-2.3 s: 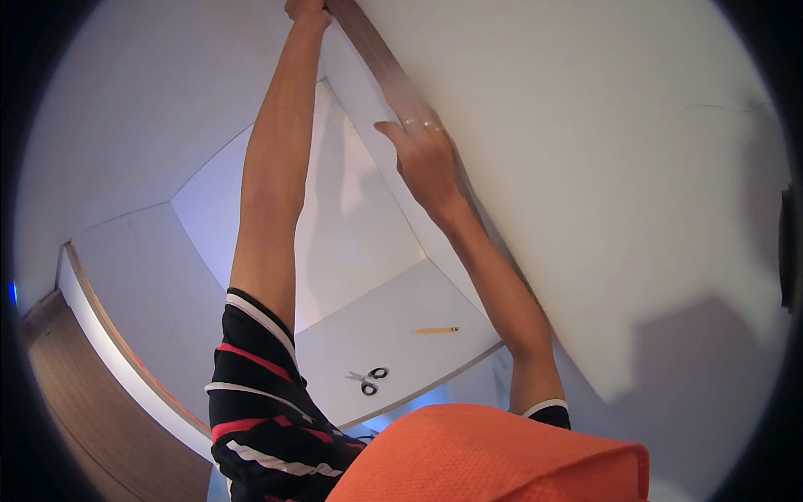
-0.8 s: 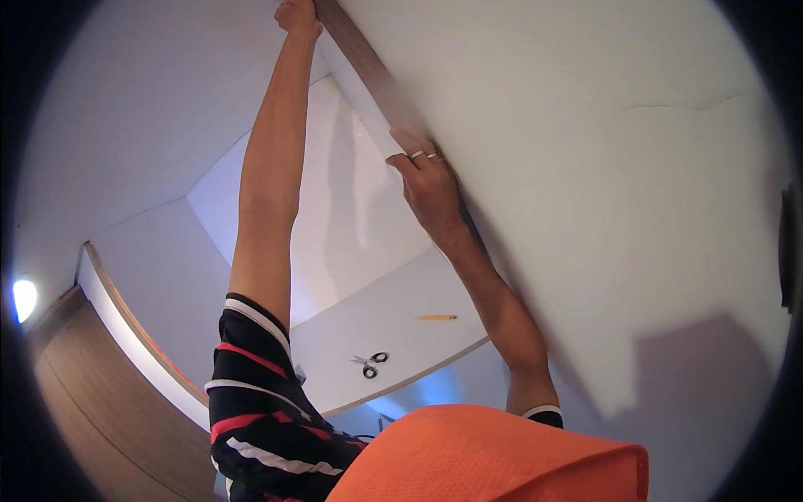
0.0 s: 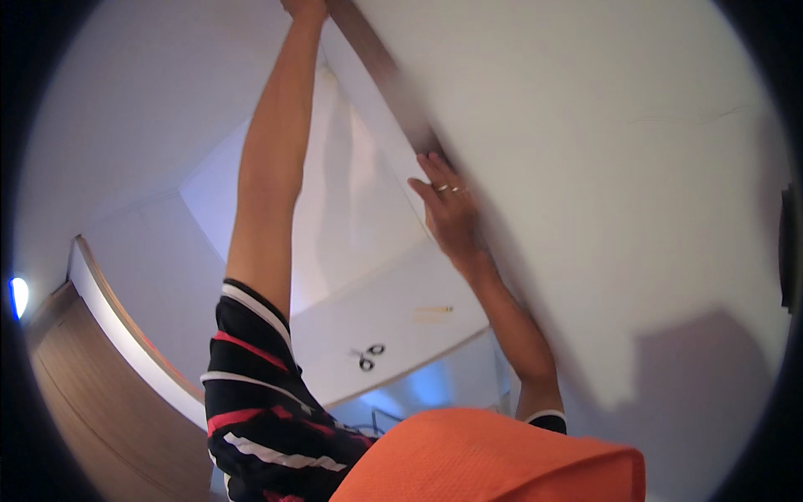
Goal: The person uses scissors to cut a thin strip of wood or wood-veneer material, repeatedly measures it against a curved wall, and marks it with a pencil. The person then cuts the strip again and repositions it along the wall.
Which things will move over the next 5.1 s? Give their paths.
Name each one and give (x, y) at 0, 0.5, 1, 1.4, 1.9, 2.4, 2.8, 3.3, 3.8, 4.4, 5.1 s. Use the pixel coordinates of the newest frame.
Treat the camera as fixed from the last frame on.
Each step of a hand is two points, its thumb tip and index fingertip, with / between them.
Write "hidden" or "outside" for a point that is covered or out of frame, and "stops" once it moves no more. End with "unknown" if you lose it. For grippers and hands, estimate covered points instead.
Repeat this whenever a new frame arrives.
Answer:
wood-veneer strip: (420, 132) (485, 265) (463, 213) (425, 149) (425, 149) (421, 150) (419, 147) (423, 151) (426, 151) (433, 156) (419, 147)
right hand: (423, 185)/(415, 175) (476, 312)/(477, 294) (499, 333)/(507, 318) (495, 338)/(497, 330) (493, 344)/(498, 329) (492, 327)/(501, 327) stops

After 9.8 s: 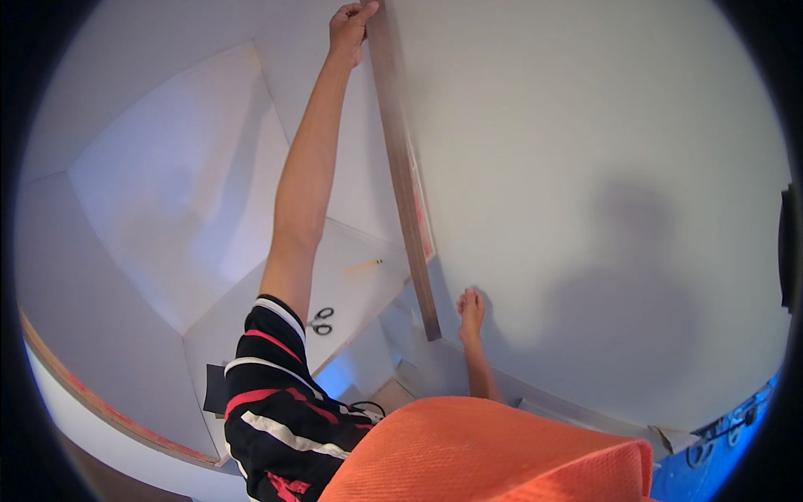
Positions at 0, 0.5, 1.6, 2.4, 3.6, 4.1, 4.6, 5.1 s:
wood-veneer strip: (400, 163) (442, 238) (453, 371) (412, 366) (437, 383) (430, 397) (438, 397) (431, 396)
black-handled scissors: (320, 321) (320, 321) hidden hidden (460, 431) (442, 431) stops
left hand: (375, 8)/(370, 12) (428, 188)/(415, 192) (419, 368)/(427, 364) (386, 376)/(410, 376) (421, 395)/(436, 379) (414, 409)/(424, 397) (419, 410)/(431, 389) (414, 410)/(429, 390)
right hand: (471, 289)/(466, 291) (450, 264)/(453, 253) (489, 371)/(489, 363) (332, 319)/(336, 311) (463, 446)/(457, 452) (442, 449)/(448, 450) stops

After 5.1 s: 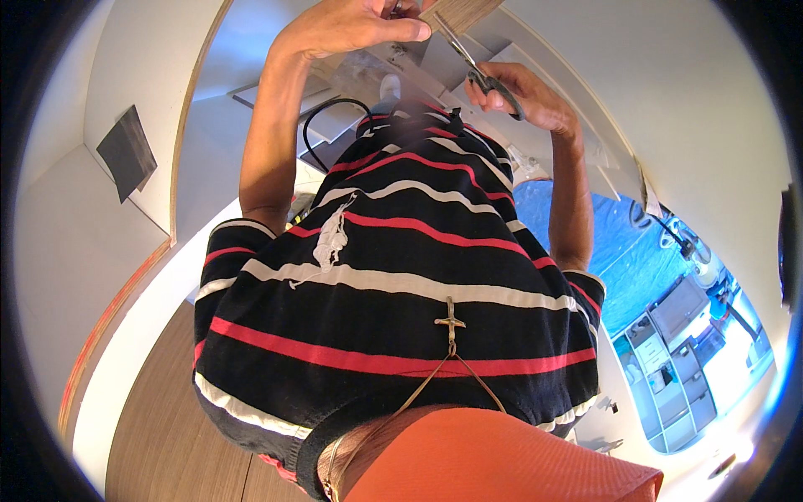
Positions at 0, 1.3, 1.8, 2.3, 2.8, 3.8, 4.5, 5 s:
wood-veneer strip: (464, 13) outside outside outside outside outside outside outside
black-handled scissors: (479, 73) (480, 61) (482, 55) (476, 54) (473, 52) (466, 52) (463, 57) (464, 61)
left hand: (435, 35)/(454, 3) (432, 20)/outside (430, 12)/outside (427, 10)/outside (424, 9)/outside (421, 14)/outside (420, 21)/outside (426, 27)/(455, 0)
right hand: (483, 103)/(479, 97) (481, 91)/(473, 89) (480, 82)/(468, 80) (477, 79)/(465, 81) (472, 75)/(459, 76) (468, 75)/(462, 82) (463, 80)/(459, 84) (463, 87)/(456, 87)

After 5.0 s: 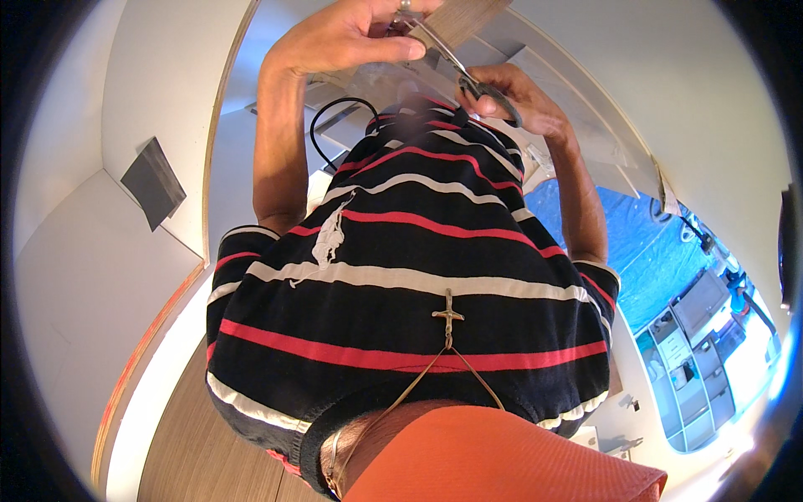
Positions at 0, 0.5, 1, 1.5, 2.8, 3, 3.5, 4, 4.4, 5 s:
wood-veneer strip: (467, 19) (466, 21) (465, 14) (484, 3) (494, 15) (488, 11) outside (475, 7) (466, 8) (451, 15)
black-handled scissors: (470, 80) (468, 80) (476, 72) (487, 70) (509, 71) (505, 68) (507, 71) (536, 24) (525, 31) (515, 94)
left hand: (428, 54)/(455, 20) (423, 58)/(454, 21) (434, 40)/(455, 2) (477, 30)/outside (496, 43)/outside (490, 41)/outside (478, 31)/outside (478, 36)/outside (459, 47)/outside (428, 58)/outside
right hand: (470, 109)/(465, 105) (471, 107)/(468, 108) (484, 109)/(470, 93) (460, 92)/(482, 72) (479, 85)/(514, 79) (476, 84)/(510, 78) (482, 84)/(489, 67) (496, 30)/(535, 7) (486, 33)/(521, 18) (510, 120)/(512, 113)

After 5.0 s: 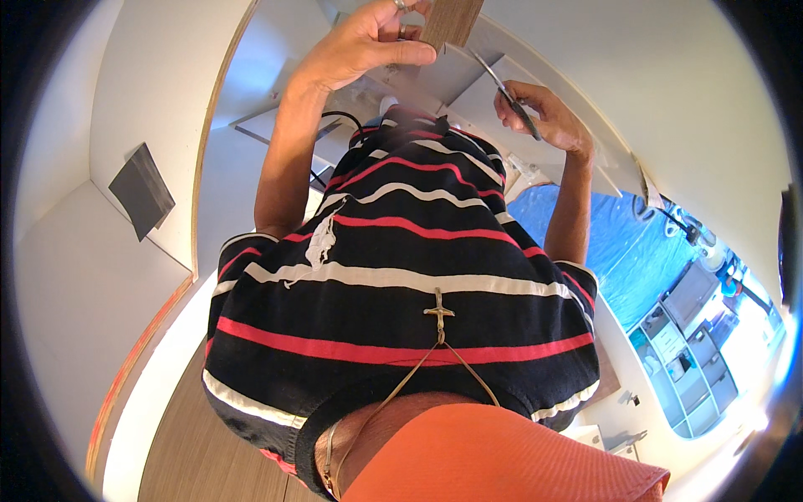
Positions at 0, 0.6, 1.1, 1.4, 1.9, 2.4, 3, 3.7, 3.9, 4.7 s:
wood-veneer strip: (452, 21) (453, 27) (464, 29) (466, 29) (467, 28) (472, 19) (466, 23) outside (445, 3) (455, 12)
black-handled scissors: (508, 97) (485, 87) (482, 81) (480, 83) (479, 85) (521, 37) (502, 46) (479, 78) (472, 88) (468, 66)
left hand: (432, 61)/outside (434, 65)/outside (439, 67)/outside (437, 68)/(455, 3) (433, 64)/outside (457, 53)/outside (448, 57)/outside (436, 28)/outside (446, 30)/outside (454, 45)/outside
right hand: (505, 121)/(505, 115) (484, 113)/(479, 103) (484, 105)/(486, 106) (481, 107)/(490, 114) (485, 115)/(478, 107) (484, 50)/(507, 33) (461, 52)/(494, 30) (465, 94)/(464, 90) (463, 116)/(456, 104) (453, 83)/(472, 77)

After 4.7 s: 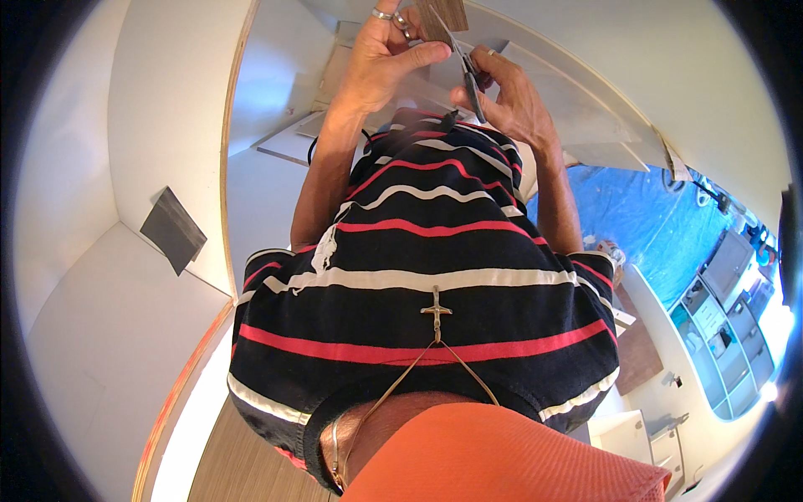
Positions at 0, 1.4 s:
wood-veneer strip: (442, 16) (416, 11)
black-handled scissors: (467, 69) (472, 18)
left hand: (447, 52)/outside (418, 46)/outside
right hand: (453, 91)/(473, 79) (437, 32)/(478, 14)

